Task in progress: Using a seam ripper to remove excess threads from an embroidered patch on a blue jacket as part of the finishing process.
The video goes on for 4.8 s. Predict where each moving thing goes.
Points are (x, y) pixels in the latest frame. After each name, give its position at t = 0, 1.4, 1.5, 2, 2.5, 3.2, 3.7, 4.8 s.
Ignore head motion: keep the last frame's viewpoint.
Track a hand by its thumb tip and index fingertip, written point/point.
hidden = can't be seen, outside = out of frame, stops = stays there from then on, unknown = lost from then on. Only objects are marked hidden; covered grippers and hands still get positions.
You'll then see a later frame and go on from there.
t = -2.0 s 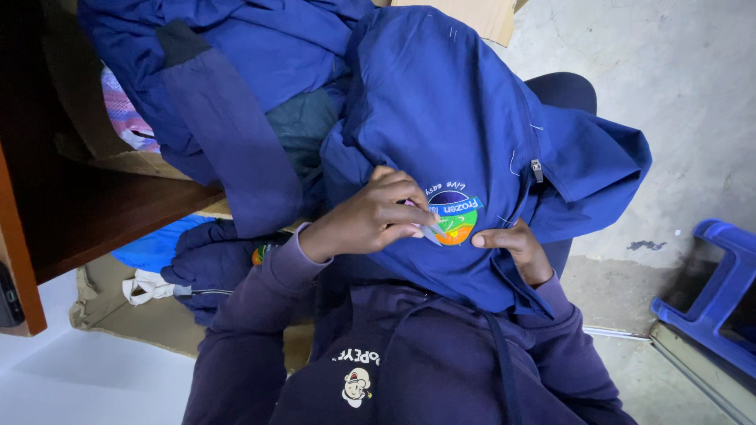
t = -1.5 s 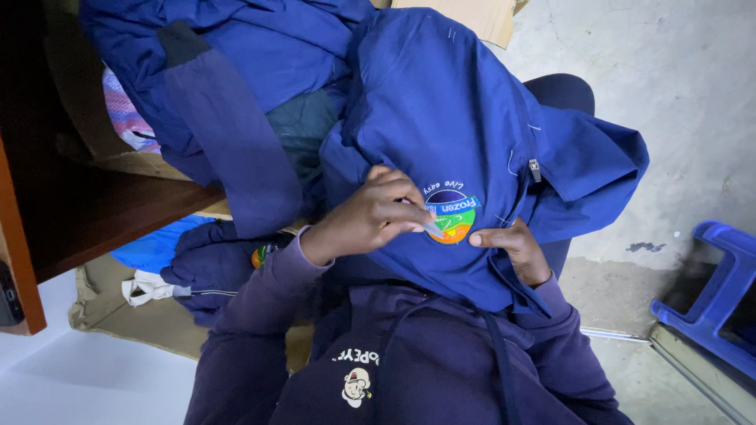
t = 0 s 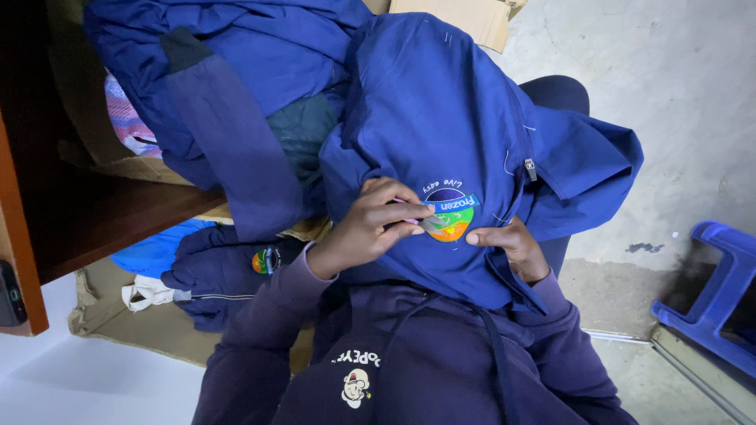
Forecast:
small pink-handled thread snips: (424, 221) (425, 260) (424, 260) (428, 259) (423, 251) (423, 251) (474, 353) (418, 217)
left hand: (423, 234)/(432, 220) (436, 275)/(434, 250) (436, 275)/(433, 251) (440, 273)/(434, 252) (429, 266)/(428, 250) (431, 266)/(430, 252) (462, 376)/(500, 376) (426, 235)/(424, 202)
right hand: (469, 242)/(469, 215) (473, 250)/(473, 224) (472, 250)/(473, 223) (474, 251)/(474, 227) (476, 249)/(475, 224) (477, 249)/(474, 224) (479, 257)/(475, 251) (494, 260)/(481, 223)

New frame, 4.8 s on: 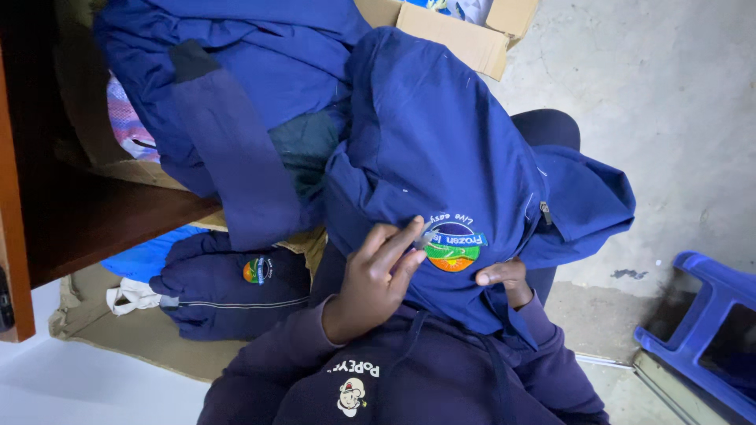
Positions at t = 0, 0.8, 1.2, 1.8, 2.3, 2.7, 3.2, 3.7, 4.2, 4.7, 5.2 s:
small pink-handled thread snips: (418, 243) (428, 218) (449, 222) (452, 216) (447, 224) (452, 218) (461, 217) (458, 214) (453, 211) (433, 224) (438, 214)
left hand: (425, 261)/(425, 229) (419, 242)/(436, 220) (449, 243)/(462, 209) (449, 235)/(468, 224) (444, 240)/(457, 233) (452, 235)/(467, 222) (457, 226)/(468, 227) (454, 222)/(467, 221) (451, 220)/(463, 213) (430, 237)/(436, 213) (440, 232)/(442, 213)
right hand: (486, 285)/(476, 247) (478, 283)/(474, 258) (487, 243)/(495, 213) (490, 240)/(503, 205) (485, 240)/(494, 204) (486, 239)/(496, 205) (480, 239)/(497, 209) (484, 229)/(497, 215) (481, 226)/(497, 206) (476, 232)/(485, 201) (495, 223)/(493, 204)

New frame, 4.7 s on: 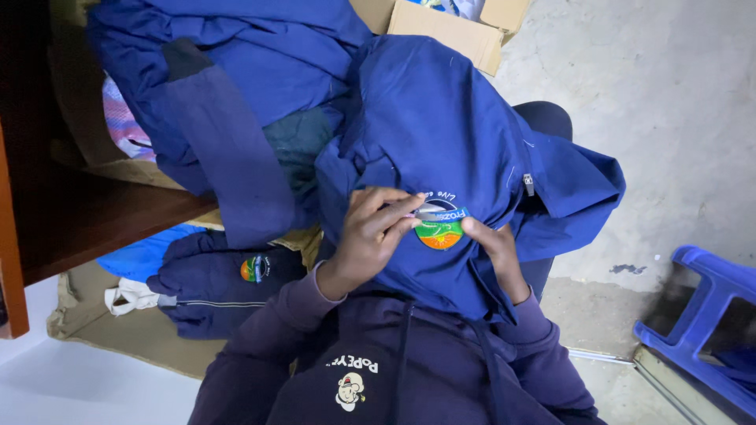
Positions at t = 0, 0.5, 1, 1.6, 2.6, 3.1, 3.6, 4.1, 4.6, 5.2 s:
small pink-handled thread snips: (424, 216) (429, 206) (438, 223) (439, 222) (423, 221) (433, 229) (425, 234) (428, 233) (428, 231) (434, 219)
left hand: (421, 230)/(426, 205) (430, 224)/(432, 205) (435, 234)/(443, 219) (437, 232)/(443, 219) (421, 234)/(425, 213) (435, 242)/(431, 224) (436, 248)/(433, 227) (436, 244)/(433, 225) (433, 244)/(432, 224) (437, 238)/(436, 221)
right hand: (469, 225)/(478, 195) (488, 216)/(487, 197) (482, 215)/(483, 192) (473, 220)/(481, 191) (473, 246)/(473, 230) (463, 249)/(469, 234) (463, 252)/(469, 238) (463, 253)/(469, 241) (463, 251)/(468, 238) (457, 255)/(462, 245)

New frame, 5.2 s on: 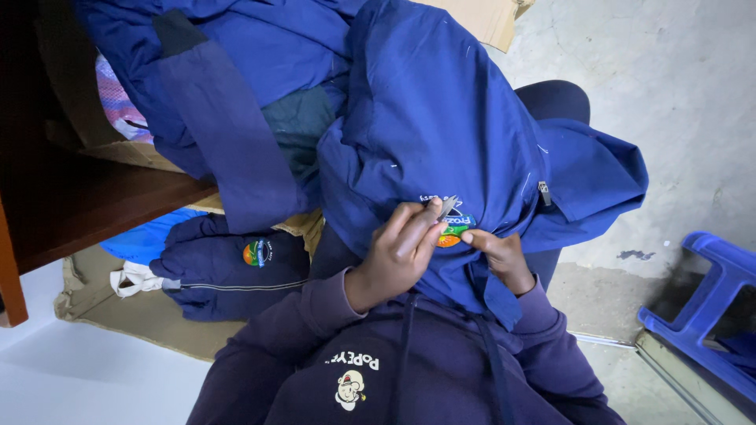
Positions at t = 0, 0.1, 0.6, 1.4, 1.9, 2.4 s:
small pink-handled thread snips: (442, 211) (438, 213) (438, 212) (433, 196) stops
left hand: (445, 231)/(444, 214) (441, 232)/(440, 214) (442, 231)/(439, 212) (419, 213)/(447, 195) (428, 208)/(445, 198) (422, 205)/(444, 198)
right hand: (464, 244)/(470, 233) (466, 245)/(470, 235) (465, 236)/(471, 222) stops

